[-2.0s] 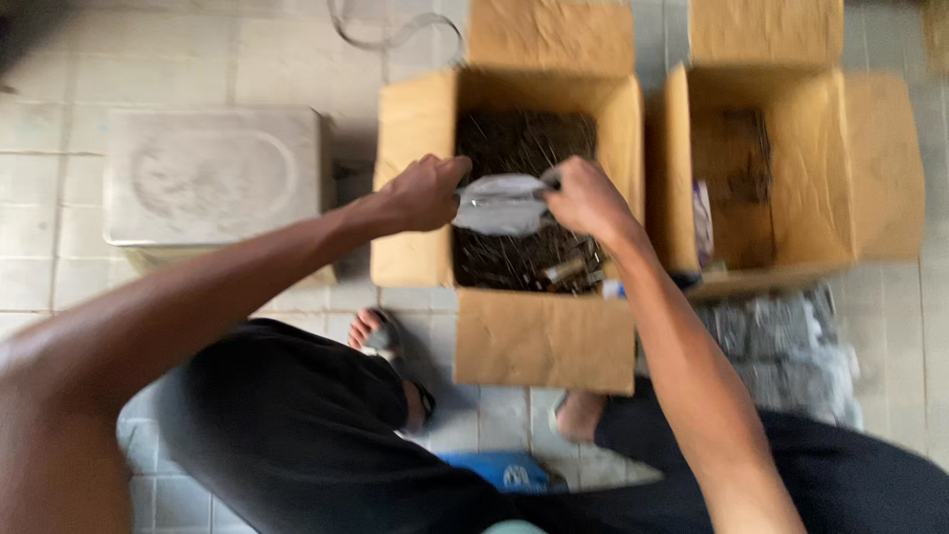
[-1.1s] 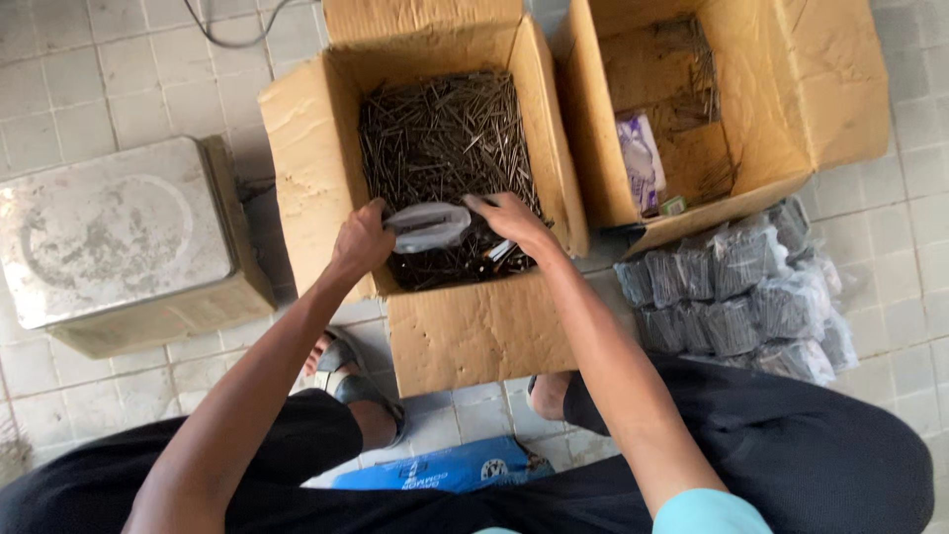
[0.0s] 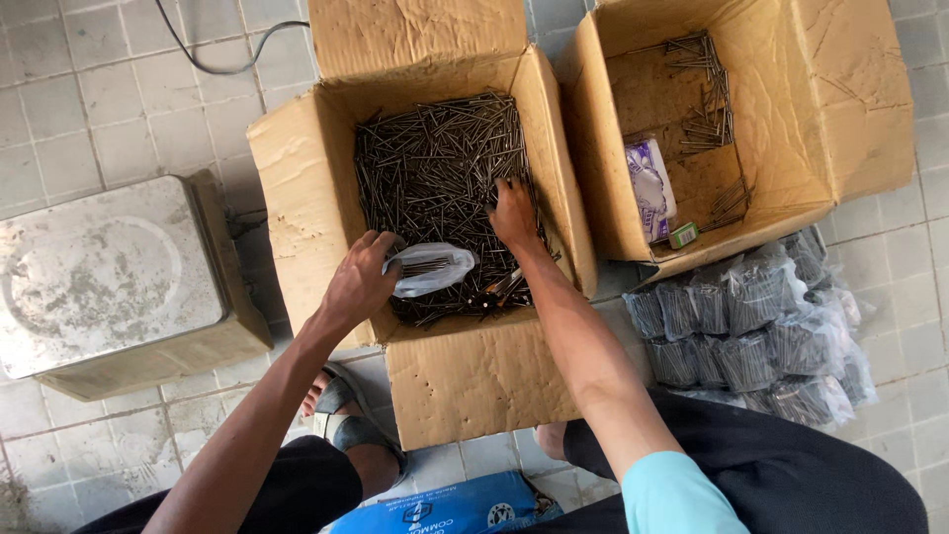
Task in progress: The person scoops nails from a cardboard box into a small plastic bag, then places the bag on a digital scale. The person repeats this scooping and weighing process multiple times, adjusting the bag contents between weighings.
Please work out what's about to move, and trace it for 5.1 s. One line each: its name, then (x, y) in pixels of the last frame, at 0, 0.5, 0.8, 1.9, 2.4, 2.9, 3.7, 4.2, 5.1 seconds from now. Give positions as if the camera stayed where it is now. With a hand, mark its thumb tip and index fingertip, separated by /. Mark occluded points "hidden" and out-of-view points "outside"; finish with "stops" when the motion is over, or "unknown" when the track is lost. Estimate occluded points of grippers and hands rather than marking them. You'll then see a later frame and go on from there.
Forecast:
small clear plastic bag: (432, 268) (429, 273) (425, 283) (412, 379) stops
handful of steel nails: hidden (500, 193) (511, 188) (499, 222) (494, 243) (485, 215) (480, 226) (477, 251) (454, 244)
left hand: (399, 272)/(402, 251) (399, 271)/(402, 249) (403, 270)/(405, 248) (464, 244)/(469, 248) (484, 268)/(483, 263) (455, 233)/(485, 236) (469, 222)/(499, 220) (458, 248)/(494, 248) (427, 239)/(471, 243)
right hand: (484, 211)/(494, 181) (490, 210)/(497, 194) (496, 200)/(510, 195) (488, 224)/(485, 215) (499, 219)/(498, 215) (469, 233)/(466, 211) (491, 213)/(477, 192) (494, 208)/(488, 210) (443, 235)/(441, 219)

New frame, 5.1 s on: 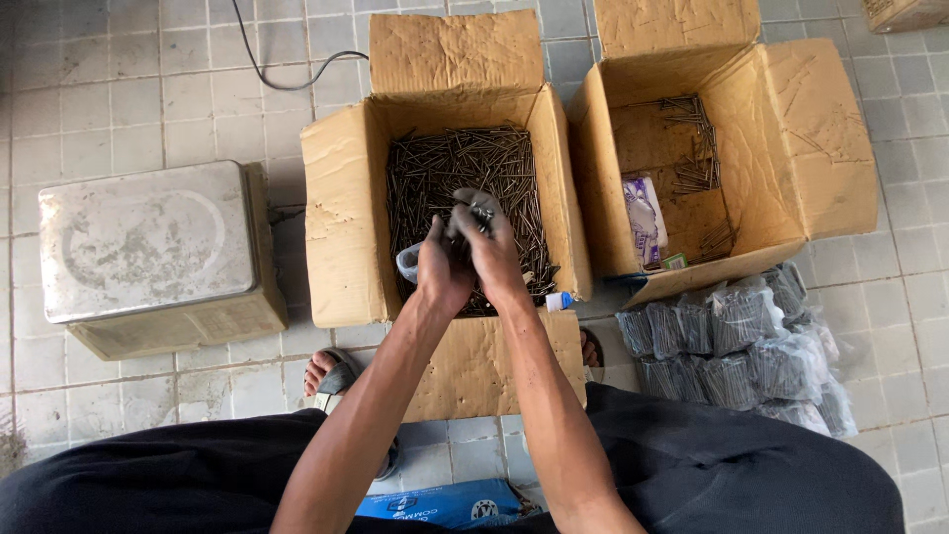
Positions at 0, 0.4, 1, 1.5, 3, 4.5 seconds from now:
small clear plastic bag: (408, 264) (408, 264) (408, 264) (429, 274) (410, 277) (443, 279)
left hand: (443, 226)/(480, 235) (416, 211)/(445, 224) (421, 225)/(445, 239) (419, 265)/(406, 246) (416, 273)/(404, 251) (416, 281)/(412, 276)
right hand: (458, 212)/(458, 202) (481, 219)/(473, 220) (442, 236)/(447, 216) (439, 239)/(438, 221) (417, 288)/(430, 283) (476, 284)/(476, 283)

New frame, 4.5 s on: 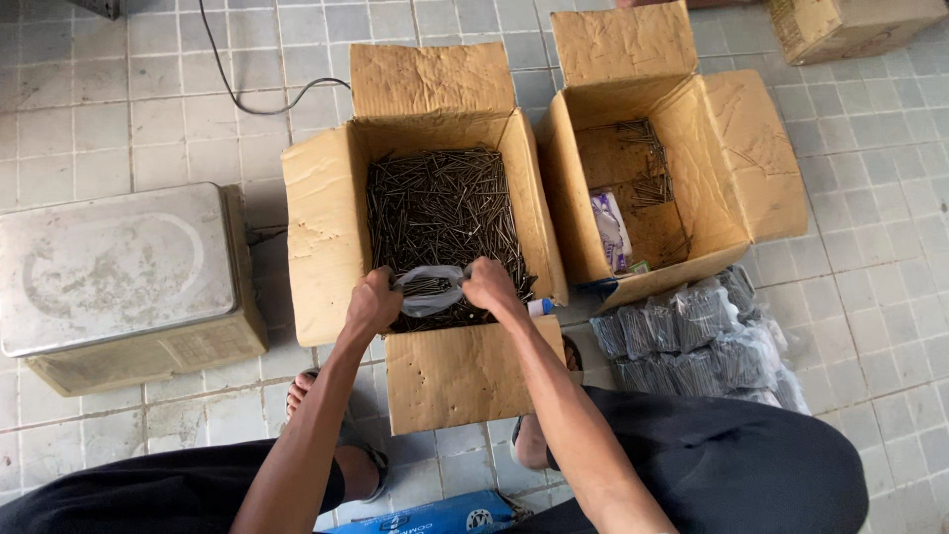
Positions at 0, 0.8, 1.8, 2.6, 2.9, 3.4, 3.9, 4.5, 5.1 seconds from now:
small clear plastic bag: (432, 289) (424, 272) stops
handful of steel nails: hidden hidden hidden (429, 218) (426, 213) (458, 208) (453, 207) (453, 211) (461, 230)
left hand: (403, 293)/(399, 290) (376, 279)/(369, 264) (377, 284)/(371, 275) (375, 283)/(372, 277) (376, 271)/(375, 262) (442, 226)/(420, 234) (452, 178)/(435, 194) (445, 201)/(431, 202) (464, 172)/(454, 184)
right hand: (463, 293)/(463, 293) (436, 248)/(433, 216) (413, 241)/(420, 207) (424, 233)/(419, 219) (427, 226)/(433, 225) (468, 223)/(465, 225) (453, 223)/(455, 216) (450, 220)/(450, 218) (452, 239)/(446, 233)

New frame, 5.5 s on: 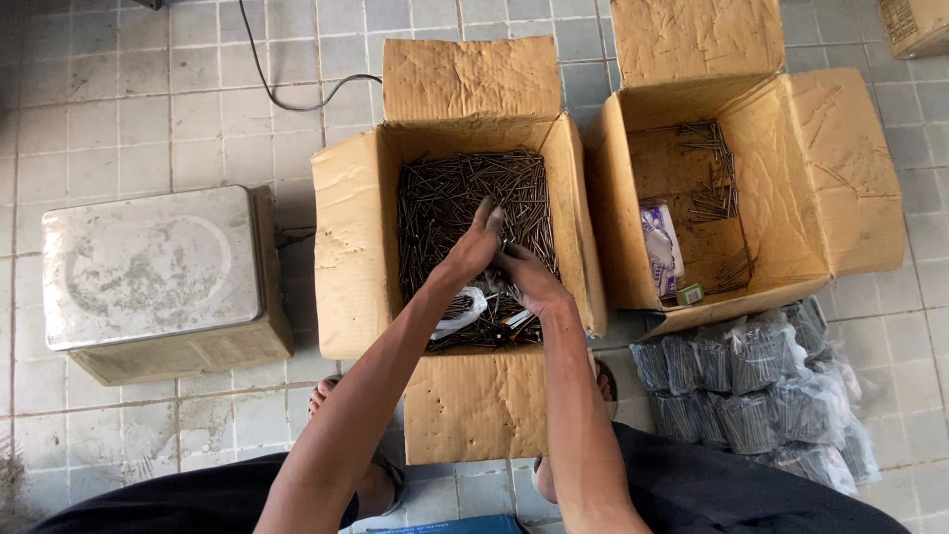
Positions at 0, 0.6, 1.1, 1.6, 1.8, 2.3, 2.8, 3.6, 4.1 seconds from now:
small clear plastic bag: (461, 311) (461, 311) (461, 311) (461, 311) (461, 311) (461, 311) (461, 311) (461, 311) (441, 319)
handful of steel nails: (498, 261) (526, 229) (498, 235) (507, 223) (508, 220) (498, 218) (496, 238) (487, 248) (473, 263)
left hand: (501, 209)/(491, 204) (497, 268)/(497, 267) (485, 243)/(480, 200) (484, 237)/(476, 217) (468, 225)/(481, 221) (463, 218)/(477, 218) (385, 242)/(406, 244) (453, 211)/(466, 225) (426, 301)/(422, 275)
right hand: (483, 256)/(478, 252) (530, 214)/(527, 221) (484, 239)/(483, 233) (514, 217)/(491, 231) (499, 213)/(490, 226) (466, 223)/(492, 199) (506, 209)/(502, 207) (504, 221)/(493, 237) (443, 273)/(481, 252)

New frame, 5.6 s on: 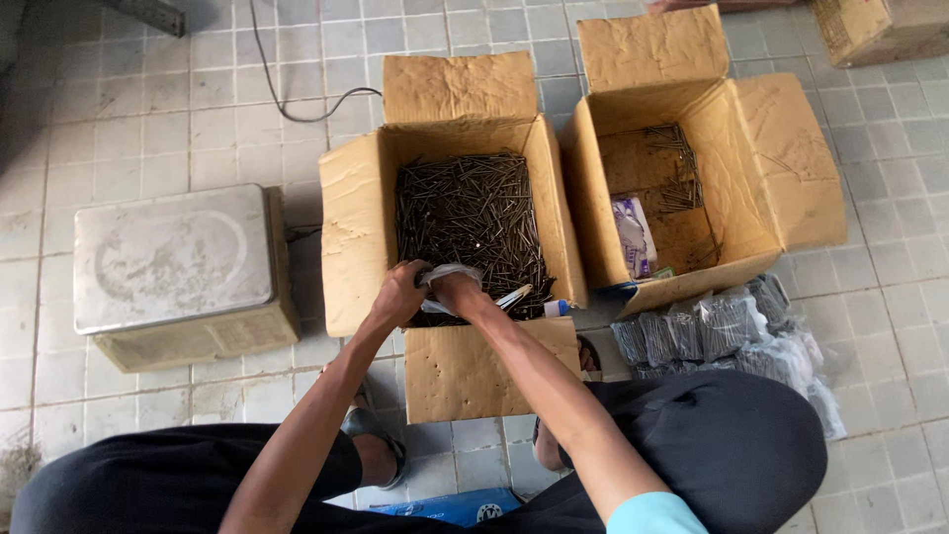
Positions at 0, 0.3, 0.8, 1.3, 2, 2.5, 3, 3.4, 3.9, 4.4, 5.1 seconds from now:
small clear plastic bag: (449, 286) (455, 282) (450, 285) (450, 273) (446, 278) (445, 272) (446, 263) (448, 260) (447, 252) stops
left hand: (434, 288)/(439, 268) (435, 293)/(439, 271) (440, 296)/(431, 281) (430, 274)/(431, 262) (422, 270)/(426, 259) (416, 281)/(416, 270) (416, 276)/(415, 268) (418, 279)/(417, 259) (421, 270)/(420, 248) (418, 267)/(420, 247) (435, 254)/(438, 239)
right hand: (419, 281)/(427, 282) (426, 291)/(433, 292) (466, 267)/(472, 237) (489, 266)/(486, 267) (480, 276)/(479, 263) (518, 239)/(518, 232) (498, 283)/(488, 254) (498, 282)/(484, 251) (486, 222)/(504, 199) (485, 226)/(498, 208) (513, 219)/(520, 220)

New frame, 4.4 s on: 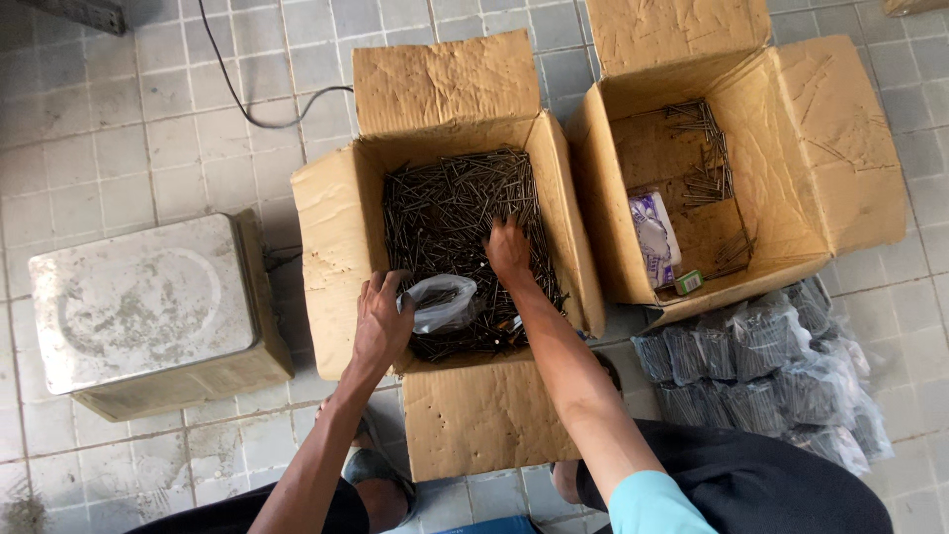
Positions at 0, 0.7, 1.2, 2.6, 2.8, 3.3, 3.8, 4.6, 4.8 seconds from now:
small clear plastic bag: (440, 303) (443, 322) (411, 383) (411, 383) (411, 383) (411, 383) (411, 383) (407, 353) (410, 350)
handful of steel nails: (504, 223) (515, 226) (474, 277) (491, 289) (487, 288) (462, 284) (472, 281) hidden hidden
left hand: (409, 306)/(409, 284) (426, 297)/(428, 280) (470, 273)/(472, 268) (493, 294)/(494, 284) (467, 278)/(468, 274) (446, 270)/(465, 270) (410, 282)/(405, 265) (414, 309)/(404, 304) (419, 311)/(416, 306)
right hand: (483, 241)/(497, 219) (515, 240)/(522, 238) (476, 280)/(477, 271) (509, 260)/(485, 261) (504, 262)/(491, 261) (445, 298)/(443, 286) (461, 283)/(457, 266) (424, 322)/(415, 323) (416, 320)/(425, 319)

